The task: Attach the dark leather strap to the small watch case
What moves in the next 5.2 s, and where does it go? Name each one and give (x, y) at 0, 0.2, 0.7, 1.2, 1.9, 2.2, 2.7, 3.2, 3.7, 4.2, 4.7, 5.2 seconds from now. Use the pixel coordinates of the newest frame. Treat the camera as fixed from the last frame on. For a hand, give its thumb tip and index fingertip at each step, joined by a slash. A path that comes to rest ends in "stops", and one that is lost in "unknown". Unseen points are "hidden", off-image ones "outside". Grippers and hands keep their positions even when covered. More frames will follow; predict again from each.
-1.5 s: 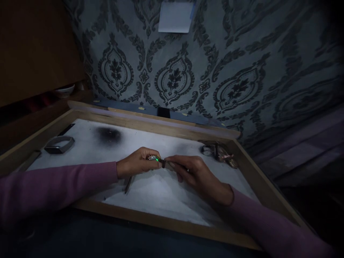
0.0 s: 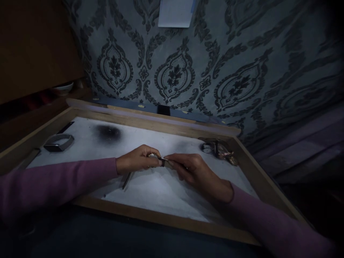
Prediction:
left hand: (165, 164)/(160, 166) (163, 159)/(161, 166) (160, 159)/(158, 163) (160, 162)/(159, 166) (161, 165)/(160, 166) (161, 167)/(158, 168) (160, 171)/(157, 171) stops

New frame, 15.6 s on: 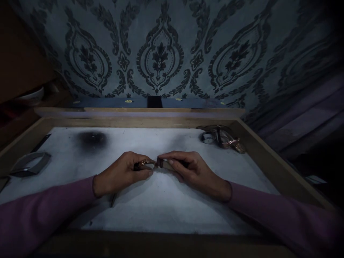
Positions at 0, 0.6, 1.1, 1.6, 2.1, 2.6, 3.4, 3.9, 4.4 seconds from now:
dark leather strap piece: (164, 164) (163, 164) (163, 164) (163, 164) (163, 164) (162, 165) (160, 167) stops
left hand: (152, 174)/(148, 179) (151, 174)/(145, 178) (152, 174)/(148, 178) (152, 174)/(147, 179) (152, 175)/(146, 179) (152, 175)/(143, 178) (155, 173)/(144, 177) (156, 172)/(142, 175) (155, 172)/(146, 174)
right hand: (168, 162)/(156, 158) (167, 162)/(156, 159) (167, 162)/(156, 159) (168, 162)/(155, 159) (170, 163)/(155, 159) (170, 165)/(155, 160) (169, 168)/(153, 163) (170, 167)/(151, 163) (167, 168)/(151, 164)

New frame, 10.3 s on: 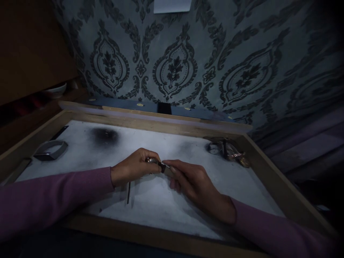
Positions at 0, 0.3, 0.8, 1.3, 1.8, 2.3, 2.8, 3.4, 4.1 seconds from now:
right hand: (172, 168)/(159, 163) (172, 169)/(158, 165) (172, 171)/(158, 169) (178, 177)/(158, 168) (172, 168)/(163, 165) stops

